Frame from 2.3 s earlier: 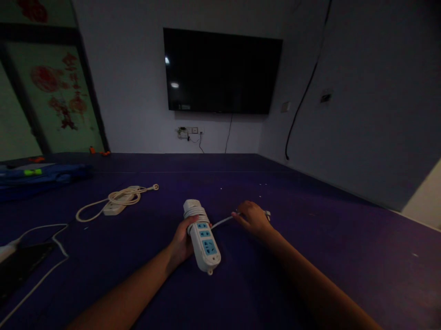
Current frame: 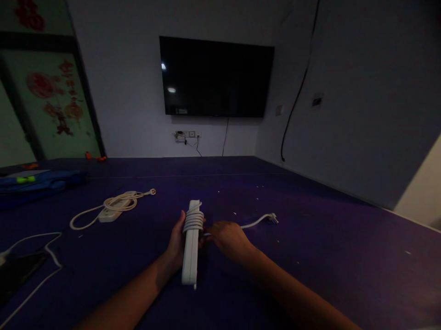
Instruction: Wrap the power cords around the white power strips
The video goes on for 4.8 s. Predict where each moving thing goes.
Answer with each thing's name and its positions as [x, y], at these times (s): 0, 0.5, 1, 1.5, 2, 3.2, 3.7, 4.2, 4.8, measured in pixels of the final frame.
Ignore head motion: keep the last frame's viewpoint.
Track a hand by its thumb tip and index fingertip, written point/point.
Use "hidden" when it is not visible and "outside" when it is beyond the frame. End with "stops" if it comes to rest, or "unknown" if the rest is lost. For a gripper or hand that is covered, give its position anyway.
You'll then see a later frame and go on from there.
left hand: [185, 211]/[204, 220] [186, 212]/[201, 220] [192, 218]/[201, 228] [193, 220]/[202, 226] unknown
right hand: [210, 238]/[208, 237] [224, 214]/[223, 214] [240, 202]/[238, 204] [233, 210]/[230, 208] [211, 232]/[210, 230] [226, 216]/[235, 227] [226, 218]/[224, 218] [211, 228]/[206, 227] [240, 201]/[235, 199]

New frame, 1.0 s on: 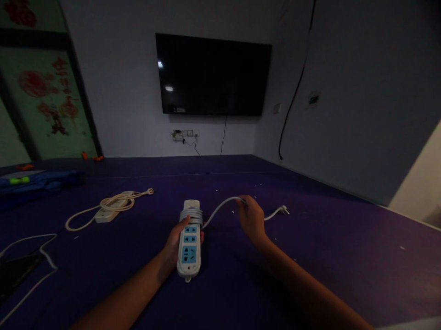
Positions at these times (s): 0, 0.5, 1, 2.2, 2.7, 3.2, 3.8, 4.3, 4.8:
right hand: [238, 200]/[236, 202] [232, 209]/[229, 206] [210, 231]/[208, 229] [224, 214]/[234, 225] [225, 216]/[222, 217] [210, 227]/[205, 226] [238, 199]/[234, 197] [234, 208]/[230, 209] [257, 193]/[254, 197]

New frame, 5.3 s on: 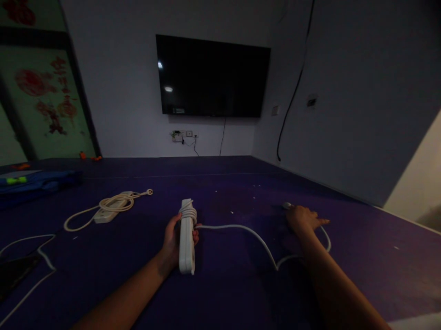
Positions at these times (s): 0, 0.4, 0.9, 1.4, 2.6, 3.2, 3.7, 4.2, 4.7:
left hand: [183, 215]/[196, 220] [185, 215]/[197, 222] [184, 214]/[195, 221] [187, 215]/[200, 220] [187, 214]/[199, 222] [195, 219]/[205, 227] [189, 218]/[201, 223] stops
right hand: [291, 207]/[291, 213] [238, 199]/[234, 200] [246, 262]/[232, 257] [237, 214]/[229, 213] [218, 216]/[213, 219] [231, 206]/[226, 207] [228, 212]/[226, 216] [207, 231]/[203, 224] [212, 226]/[210, 226]

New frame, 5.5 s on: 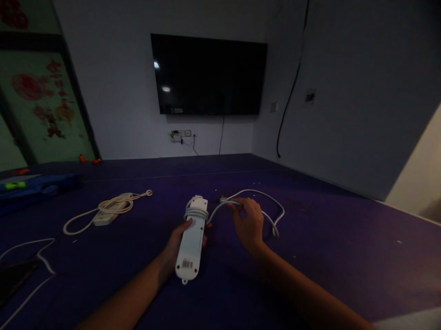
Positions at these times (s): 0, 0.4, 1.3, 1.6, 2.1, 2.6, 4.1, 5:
white power strip with blue sockets and cord: [192, 238] [188, 234] [192, 235] [193, 234] [193, 233] [193, 233] [196, 225] [196, 226]
left hand: [193, 219]/[207, 225] [190, 219]/[198, 214] [191, 217]/[202, 219] [190, 217]/[205, 225] [196, 224]/[204, 224] [196, 222]/[203, 222] [195, 228]/[199, 217] [196, 229]/[203, 217]
right hand: [228, 204]/[230, 204] [226, 215]/[218, 209] [222, 211]/[217, 207] [230, 202]/[224, 199] [233, 201]/[229, 197] [219, 218]/[210, 206] [236, 198]/[231, 201] [243, 204]/[238, 193]

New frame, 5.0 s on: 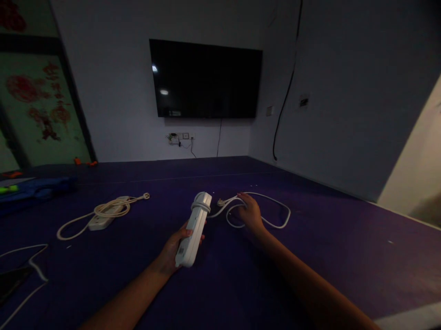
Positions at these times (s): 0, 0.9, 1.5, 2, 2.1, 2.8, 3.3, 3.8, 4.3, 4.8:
left hand: [194, 232]/[201, 220] [189, 226]/[206, 224] [201, 238]/[201, 220] [194, 238]/[202, 229] [194, 237]/[202, 229] [185, 226]/[203, 230] [183, 221]/[206, 233] [196, 240]/[207, 231] [192, 235]/[202, 229] [188, 232]/[197, 226]
right hand: [241, 206]/[236, 196] [220, 212]/[220, 214] [229, 205]/[228, 208] [239, 205]/[231, 197] [234, 210]/[223, 201] [212, 223]/[217, 221] [226, 206]/[227, 207] [231, 203]/[234, 207] [232, 209]/[231, 212] [222, 219]/[213, 209]

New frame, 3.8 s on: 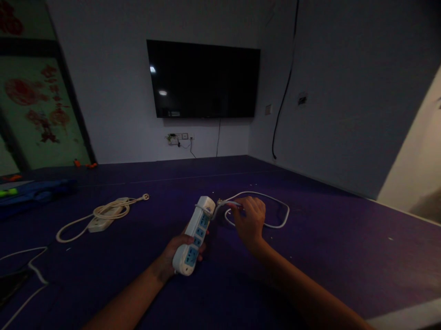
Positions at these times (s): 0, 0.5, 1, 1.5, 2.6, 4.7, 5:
white power strip with blue sockets and cord: [194, 236] [190, 233] [187, 231] [193, 232] [196, 244] [181, 245] [179, 247]
left hand: [194, 240]/[206, 231] [190, 235]/[200, 229] [187, 232]/[196, 227] [186, 227]/[200, 229] [196, 234]/[204, 226] [177, 145]/[176, 140] [184, 154]/[186, 147]
right hand: [229, 203]/[233, 207] [230, 208]/[229, 212] [221, 219]/[212, 209] [223, 209]/[220, 211] [274, 191]/[267, 194] [231, 191]/[234, 187] [230, 175]/[236, 181]

